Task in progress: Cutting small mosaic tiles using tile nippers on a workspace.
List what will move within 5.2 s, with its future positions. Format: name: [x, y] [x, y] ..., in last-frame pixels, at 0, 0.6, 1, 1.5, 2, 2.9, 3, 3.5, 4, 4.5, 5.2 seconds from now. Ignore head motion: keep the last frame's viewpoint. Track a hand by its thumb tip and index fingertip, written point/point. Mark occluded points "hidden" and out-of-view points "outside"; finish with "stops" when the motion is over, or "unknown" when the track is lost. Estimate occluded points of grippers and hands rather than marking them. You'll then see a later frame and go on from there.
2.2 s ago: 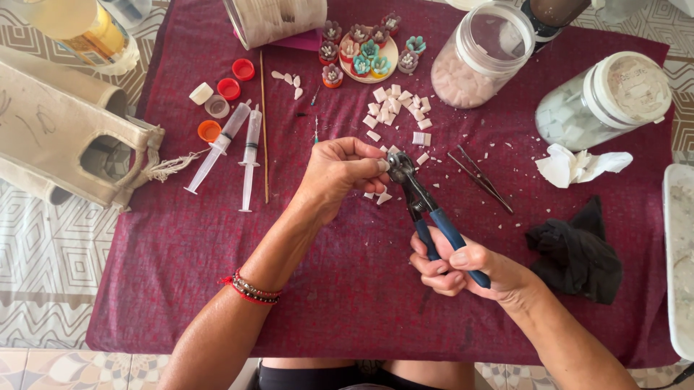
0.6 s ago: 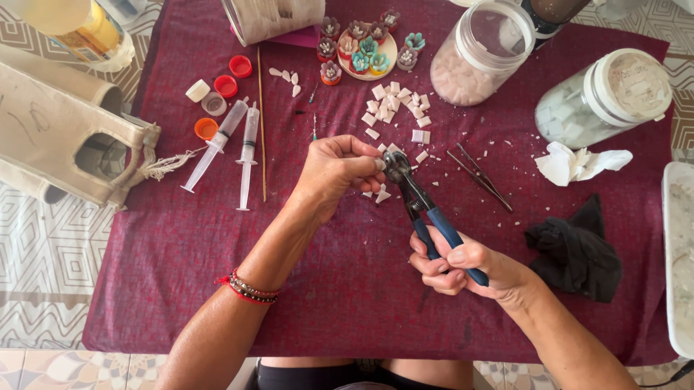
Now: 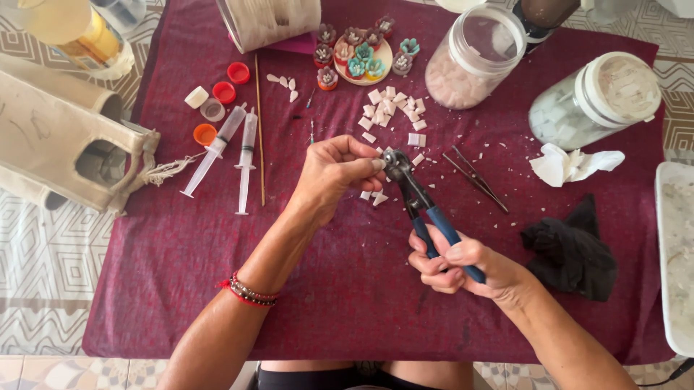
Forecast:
blue-handled tile nippers: [420, 206] [422, 212] [419, 215] [418, 215] [419, 215] [428, 203] stops
small pale pink mosaic tile piece: [380, 164] [377, 170] [374, 170] [374, 170] [373, 169] [380, 153] [381, 152] [370, 136] [370, 143] [379, 151] [383, 156]
left hand: [379, 165]/[378, 157] [374, 171]/[373, 166] [369, 173]/[371, 170] [369, 173]/[372, 169] [367, 173]/[370, 169] [374, 159]/[372, 145] [373, 160]/[377, 127] [365, 153]/[375, 125] [370, 146]/[378, 133] [382, 154]/[382, 149] [385, 160]/[384, 153]
right hand: [449, 256]/[421, 249] [462, 268]/[421, 257] [460, 270]/[422, 260] [462, 269]/[419, 260] [447, 268]/[424, 259] [466, 259]/[424, 248] [468, 258]/[424, 248] [469, 250]/[425, 243] [468, 250]/[424, 242] [461, 252]/[424, 240] [455, 254]/[420, 241]

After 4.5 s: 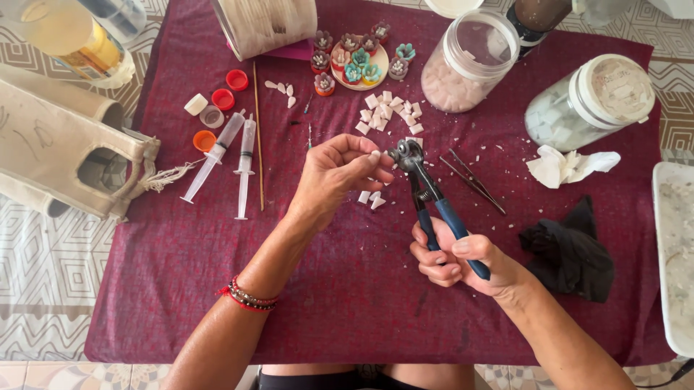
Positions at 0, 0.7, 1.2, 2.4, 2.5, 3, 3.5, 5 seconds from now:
blue-handled tile nippers: [429, 198] [427, 202] [427, 202] [421, 209] stops
left hand: [378, 157]/[379, 152] [381, 164]/[381, 156] [384, 166]/[383, 155] [380, 172]/[376, 163] stops
right hand: [458, 254]/[421, 242] [452, 256]/[418, 243] [453, 254]/[418, 241] [445, 260]/[418, 249] [443, 260]/[418, 251] [456, 257]/[415, 250] stops

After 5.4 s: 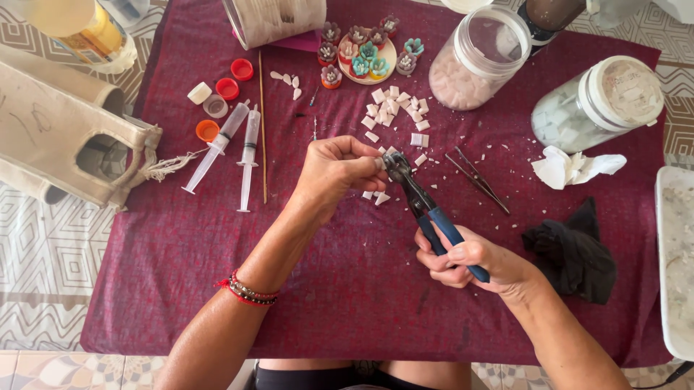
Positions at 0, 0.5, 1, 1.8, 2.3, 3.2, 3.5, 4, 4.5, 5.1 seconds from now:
blue-handled tile nippers: [424, 208] [437, 192] [435, 195] [451, 183] [452, 184] [449, 185] [452, 184] [459, 180] [466, 182] [488, 175]
small pale pink mosaic tile piece: [381, 163] [356, 171] [334, 178] hidden hidden hidden hidden hidden hidden hidden
left hand: [382, 163]/[381, 159] [332, 154]/[333, 151] [327, 178]/[328, 181] [358, 159]/[352, 158] [375, 208]/[385, 184] [364, 169]/[357, 170] [388, 184]/[387, 183] [364, 172]/[372, 174] [363, 132]/[375, 134] [378, 117]/[381, 113]
right hand: [450, 258]/[424, 249] [460, 247]/[428, 233] [457, 250]/[427, 236] [465, 244]/[434, 226] [463, 246]/[432, 225] [463, 245]/[433, 226] [464, 244]/[433, 225] [467, 239]/[438, 218] [469, 254]/[434, 220] [494, 240]/[454, 209]

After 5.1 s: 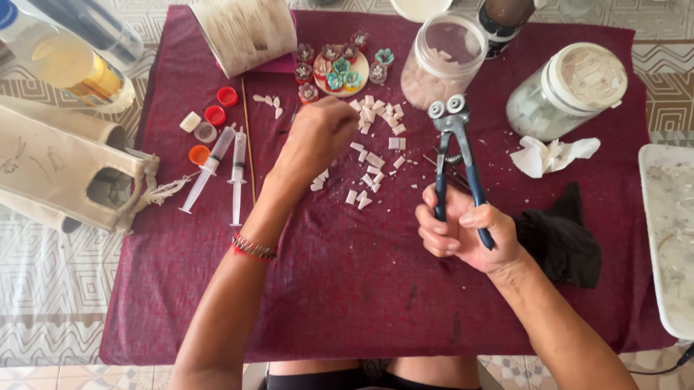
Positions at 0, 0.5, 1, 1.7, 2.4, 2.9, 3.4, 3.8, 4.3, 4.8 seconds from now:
blue-handled tile nippers: [455, 168] [412, 192] [403, 204] [402, 205] [400, 207] [400, 207] [405, 196] [403, 204] stops
small pale pink mosaic tile piece: hidden [362, 157] [367, 161] [365, 163] [366, 167] [367, 166] [363, 161] [366, 166] [363, 173] [362, 175]
left hand: [356, 124]/[359, 120] [362, 162]/[364, 147] [366, 166]/[365, 160] [365, 168]/[363, 159] [366, 171]/[365, 165] [368, 172]/[365, 166] [362, 167]/[361, 156] [361, 168]/[363, 160] [358, 173]/[363, 166] [357, 175]/[362, 168]
right hand: [466, 228]/[429, 203] [430, 235]/[407, 230] [421, 253]/[396, 243] [420, 254]/[400, 246] [417, 252]/[404, 246] [410, 251]/[404, 245] [427, 239]/[407, 236] [425, 248]/[403, 244] [427, 251]/[407, 247] [424, 250]/[409, 248]

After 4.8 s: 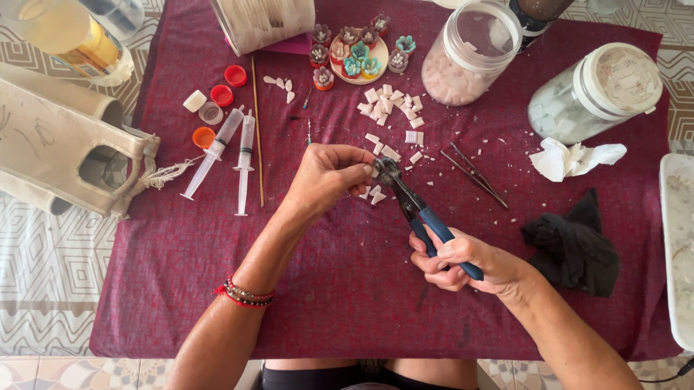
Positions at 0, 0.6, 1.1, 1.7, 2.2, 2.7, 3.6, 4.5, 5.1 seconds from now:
blue-handled tile nippers: [415, 209] [416, 209] [421, 199] [430, 192] [420, 205] [416, 207] [417, 207] [424, 196] [420, 206]
small pale pink mosaic tile piece: [375, 171] [376, 169] [378, 162] [377, 153] [379, 162] [377, 164] [377, 166] [373, 151] [377, 162]
left hand: [370, 172]/[375, 164] [371, 170]/[377, 160] [378, 171]/[378, 151] [377, 158]/[377, 152] [379, 168]/[381, 156] [378, 170]/[379, 158] [378, 171]/[377, 158] [371, 155]/[372, 145] [375, 162]/[377, 154]
right hand: [440, 255]/[421, 251] [434, 256]/[421, 248] [445, 248]/[421, 241] [451, 246]/[422, 236] [439, 258]/[415, 248] [432, 257]/[416, 247] [434, 255]/[418, 246] [443, 246]/[423, 237] [439, 258]/[417, 247]

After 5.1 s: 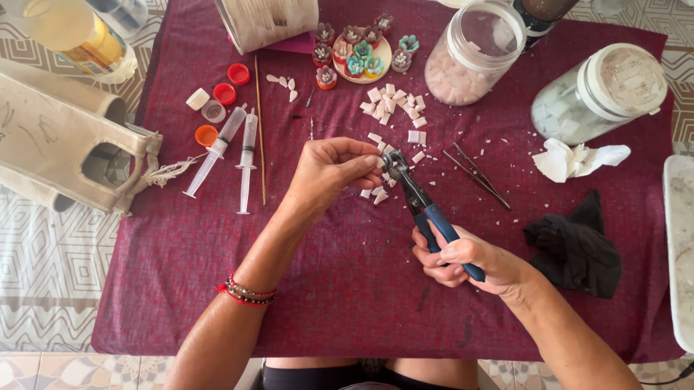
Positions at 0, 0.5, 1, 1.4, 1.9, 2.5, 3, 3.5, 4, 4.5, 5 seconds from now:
blue-handled tile nippers: [422, 206] [420, 207] [420, 208] [421, 210] [421, 211] [426, 199] [450, 188] [451, 182] [435, 193] [425, 204] [423, 206]
left hand: [377, 161]/[379, 154] [381, 165]/[381, 158] [380, 165]/[381, 158] [380, 167]/[381, 159] [380, 169]/[380, 162] [379, 162]/[381, 154] [374, 150]/[379, 145] [369, 150]/[378, 142] [376, 155]/[380, 148] [382, 165]/[380, 157] [380, 164]/[379, 156]
right hand: [441, 258]/[419, 247] [439, 258]/[419, 248] [436, 258]/[418, 249] [435, 260]/[418, 251] [439, 259]/[423, 250] [445, 254]/[426, 241] [455, 262]/[419, 228] [463, 247]/[430, 224] [448, 252]/[422, 234] [444, 262]/[414, 245] [445, 263]/[414, 248]

